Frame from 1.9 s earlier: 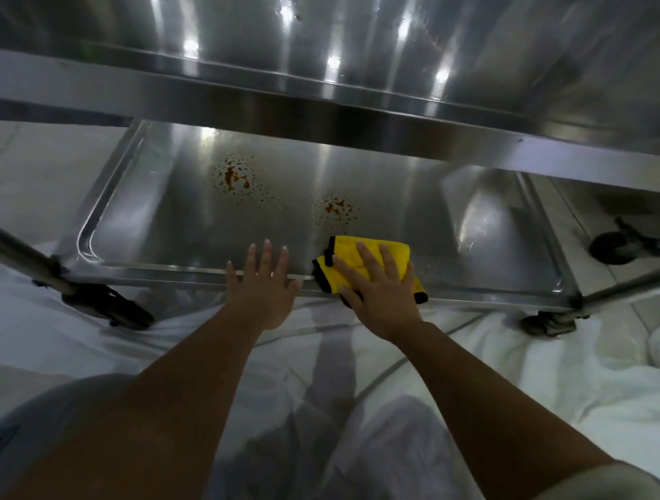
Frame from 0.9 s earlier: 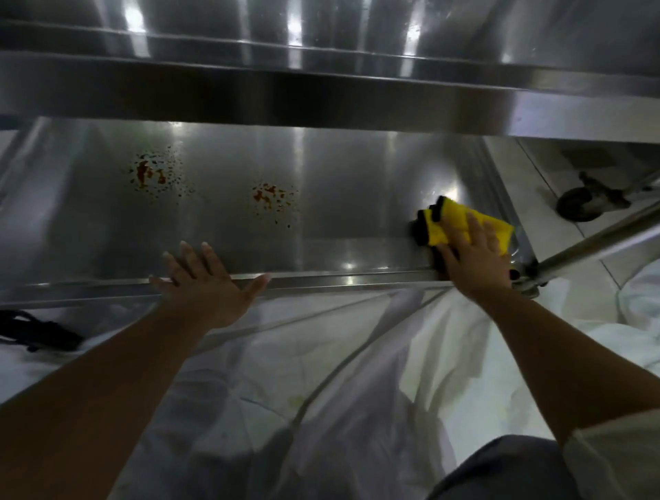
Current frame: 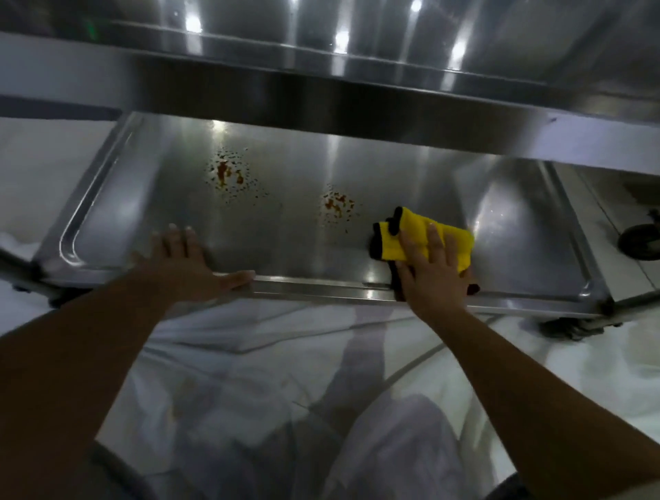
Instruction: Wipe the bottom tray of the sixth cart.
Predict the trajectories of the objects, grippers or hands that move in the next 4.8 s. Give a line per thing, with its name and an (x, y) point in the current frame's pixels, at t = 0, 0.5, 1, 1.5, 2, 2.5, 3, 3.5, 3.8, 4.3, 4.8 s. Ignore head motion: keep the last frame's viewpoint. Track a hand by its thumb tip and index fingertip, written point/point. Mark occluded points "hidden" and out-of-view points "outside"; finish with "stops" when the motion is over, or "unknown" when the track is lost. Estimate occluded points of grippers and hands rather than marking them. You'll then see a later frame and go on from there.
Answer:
yellow cloth with black trim: (423, 245) (293, 241) (356, 227) (348, 202) (289, 202) (342, 229) (279, 242) (196, 208) (269, 204) (312, 203) (268, 190)
left hand: (253, 269)/(186, 228) (244, 270)/(186, 227) (176, 258)/(135, 216) (177, 263)/(137, 221) (187, 276)/(141, 219) (214, 302)/(158, 243) (180, 284)/(139, 228) (174, 270)/(137, 221) (175, 271)/(142, 221) stops
right hand: (398, 259)/(407, 227) (273, 268)/(271, 234) (318, 234)/(336, 205) (343, 224)/(342, 192) (257, 220)/(262, 190) (320, 245)/(324, 215) (281, 266)/(269, 237) (174, 239)/(166, 206) (258, 230)/(253, 199) (280, 210)/(292, 184) (262, 216)/(254, 186)

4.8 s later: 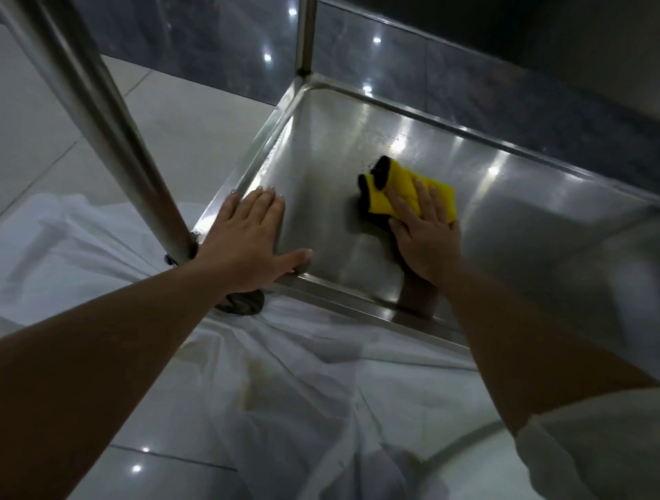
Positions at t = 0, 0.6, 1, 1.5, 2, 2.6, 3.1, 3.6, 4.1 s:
yellow cloth with black trim: (407, 196) (468, 206) (334, 184) (423, 173) (400, 158) (395, 241) (578, 308) outside (620, 358)
left hand: (310, 248)/(281, 191) (309, 241)/(281, 192) (306, 242)/(281, 190) (316, 246)/(288, 192) (316, 248)/(289, 193) (327, 244)/(301, 197) (373, 282)/(368, 233) (518, 332)/(488, 264) (493, 333)/(481, 289)
right hand: (391, 220)/(392, 188) (429, 190)/(451, 184) (306, 219)/(308, 183) (394, 172)/(400, 156) (372, 162)/(379, 143) (369, 264)/(367, 233) (535, 306)/(545, 281) outside (608, 382)/(595, 346)

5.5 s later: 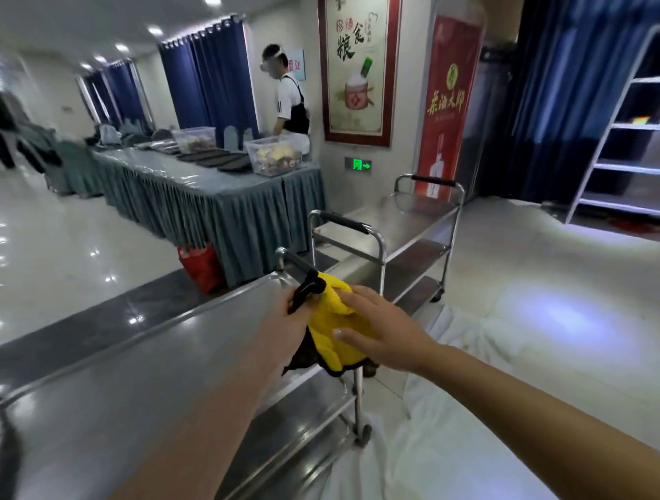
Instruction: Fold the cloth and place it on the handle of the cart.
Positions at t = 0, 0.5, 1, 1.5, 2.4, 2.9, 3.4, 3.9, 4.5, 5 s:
yellow cloth with black trim: (330, 325) (438, 287) (386, 284) (328, 257) (285, 269) (249, 273) (268, 344) (269, 346) (274, 334) (297, 328)
left hand: (316, 294)/(316, 291) (435, 264)/(435, 261) (380, 273)/(378, 265) (329, 253)/(325, 251) (242, 274)/(242, 276) (187, 294)/(187, 292) (214, 376)/(221, 375) (220, 356)/(208, 363) (245, 333)/(241, 334) (304, 314)/(299, 318)
right hand: (335, 329)/(331, 289) (451, 265)/(437, 255) (401, 268)/(390, 262) (332, 232)/(333, 250) (300, 243)/(302, 251) (275, 239)/(273, 241) (305, 317)/(306, 318) (303, 319)/(303, 318) (298, 317)/(300, 318) (295, 312)/(300, 317)

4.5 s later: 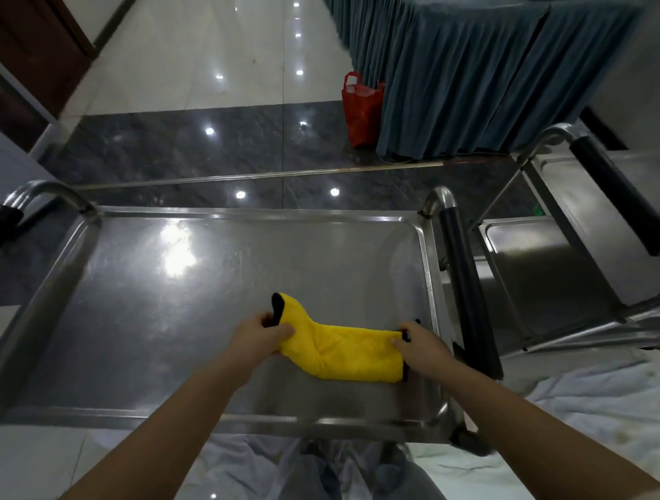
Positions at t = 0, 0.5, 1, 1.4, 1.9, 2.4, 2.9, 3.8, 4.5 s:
yellow cloth with black trim: (338, 346) (378, 360) (370, 360) (395, 310) (491, 338) (487, 342) (490, 342) (478, 291) (501, 227)
stainless steel serving cart: (237, 314) (237, 314) (237, 314) (237, 314) (237, 314) (237, 314) (237, 314) (247, 294) (274, 276)
left hand: (293, 331)/(290, 324) (400, 352)/(391, 347) (351, 355)/(336, 344) (367, 298)/(367, 284) (462, 326)/(452, 312) (467, 332)/(436, 283) (484, 341)/(448, 283) (373, 366)/(357, 305) (411, 313)/(387, 269)
right hand: (392, 336)/(397, 332) (392, 330)/(397, 335) (383, 354)/(389, 336) (412, 303)/(419, 279) (521, 325)/(522, 305) (528, 335)/(537, 340) (531, 326)/(531, 320) (465, 327)/(464, 272) (494, 259)/(489, 211)

